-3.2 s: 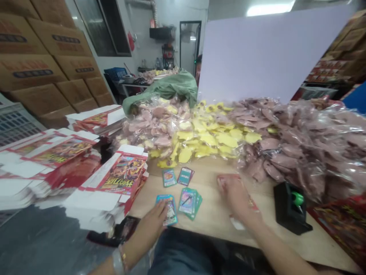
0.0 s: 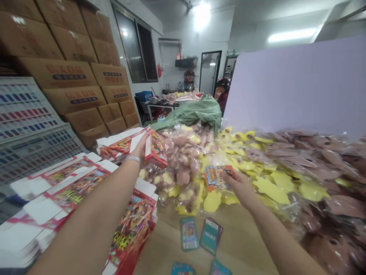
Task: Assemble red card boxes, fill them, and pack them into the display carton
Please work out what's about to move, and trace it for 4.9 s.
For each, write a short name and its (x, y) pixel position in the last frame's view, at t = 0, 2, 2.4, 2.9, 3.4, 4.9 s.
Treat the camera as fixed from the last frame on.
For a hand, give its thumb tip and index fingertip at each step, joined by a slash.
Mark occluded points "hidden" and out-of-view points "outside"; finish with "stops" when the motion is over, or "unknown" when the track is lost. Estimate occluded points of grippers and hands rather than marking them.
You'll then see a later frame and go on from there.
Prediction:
red card box: (156, 149) outside outside outside hidden hidden
bunch of cards and bagged toy pieces: (219, 178) hidden outside hidden hidden hidden
left hand: (153, 127)/(161, 135) outside outside unknown

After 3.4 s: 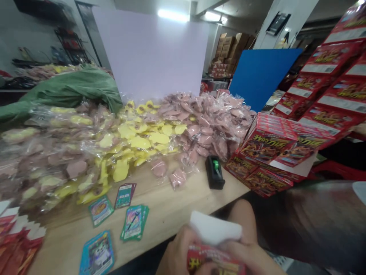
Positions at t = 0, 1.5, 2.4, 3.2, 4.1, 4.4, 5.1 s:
red card box: (214, 256) (198, 199) (194, 187) hidden (336, 150) (304, 138) hidden
red card box: hidden hidden hidden outside (210, 160) (275, 126) (219, 218)
left hand: (202, 259)/(197, 243) (188, 208)/(198, 198) (186, 197)/(188, 171) outside unknown
right hand: (218, 234)/(202, 225) (225, 177)/(226, 177) (195, 192)/(195, 207) unknown

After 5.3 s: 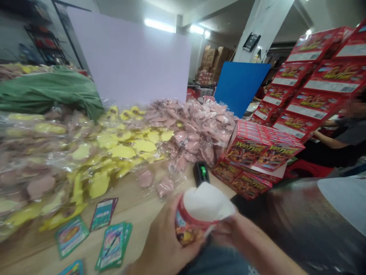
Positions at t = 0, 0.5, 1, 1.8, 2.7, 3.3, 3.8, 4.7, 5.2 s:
red card box: (197, 220) (183, 255) outside outside (173, 212) (182, 199) (190, 241) (171, 234) (187, 218)
bunch of cards and bagged toy pieces: hidden hidden hidden hidden hidden hidden hidden (127, 240) (188, 177)
left hand: (201, 243)/(185, 195) (181, 270)/(164, 224) (168, 258)/(160, 228) outside/(161, 234) (170, 222)/(178, 201) (174, 207)/(180, 199) (149, 251)/(152, 225) outside/(79, 270) (191, 248)/(206, 229)
right hand: (223, 219)/(211, 215) (202, 217)/(181, 218) (177, 244)/(170, 242) outside/(155, 267) unknown

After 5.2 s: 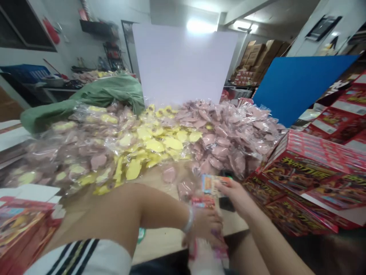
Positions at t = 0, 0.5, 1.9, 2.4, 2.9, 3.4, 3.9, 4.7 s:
red card box: (206, 228) (175, 251) (196, 272) outside outside outside (203, 204) (207, 205)
bunch of cards and bagged toy pieces: (213, 185) (183, 193) hidden hidden hidden hidden hidden hidden
left hand: (207, 263)/(228, 250) (181, 273)/(187, 230) outside/(182, 229) outside/(187, 237) outside/(185, 245) outside/(202, 261) (199, 214)/(205, 202) (203, 210)/(209, 202)
right hand: (216, 184)/(213, 183) (191, 188)/(189, 186) (229, 241)/(216, 239) outside outside outside (240, 201)/(241, 199) (221, 211)/(224, 226)

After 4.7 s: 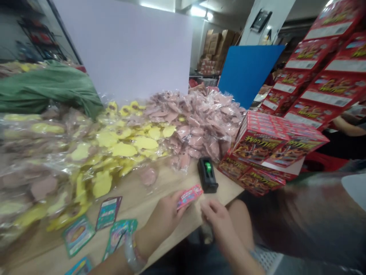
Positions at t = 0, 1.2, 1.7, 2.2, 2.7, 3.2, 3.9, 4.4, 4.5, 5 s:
red card box: (189, 199) (172, 196) (178, 191) (318, 152) hidden hidden hidden hidden hidden hidden
red card box: hidden outside (106, 247) (260, 153) (257, 178) (204, 266) outside (180, 202) (188, 211) (190, 198)
left hand: (185, 205)/(189, 195) outside unknown
right hand: (201, 200)/(206, 213) (170, 195)/(174, 183) (179, 189)/(185, 178) (339, 154)/(349, 147) (313, 191)/(302, 156) (215, 230)/(197, 223) (183, 264)/(170, 254) (215, 180)/(216, 180) (211, 176)/(211, 179) (200, 199)/(203, 210)

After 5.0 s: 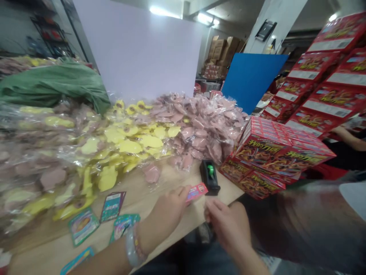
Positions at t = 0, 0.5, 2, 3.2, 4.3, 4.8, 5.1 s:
red card box: (195, 193) (186, 230) (187, 219) (149, 216) hidden hidden (181, 251)
bunch of cards and bagged toy pieces: hidden hidden (190, 180) (181, 198) hidden hidden hidden
left hand: (188, 199)/(193, 191) (161, 236)/(160, 210) (192, 243)/(203, 214) (169, 238)/(158, 187) unknown
right hand: (204, 195)/(206, 205) (191, 201)/(193, 195) (192, 176)/(190, 175) (196, 193)/(197, 193) unknown

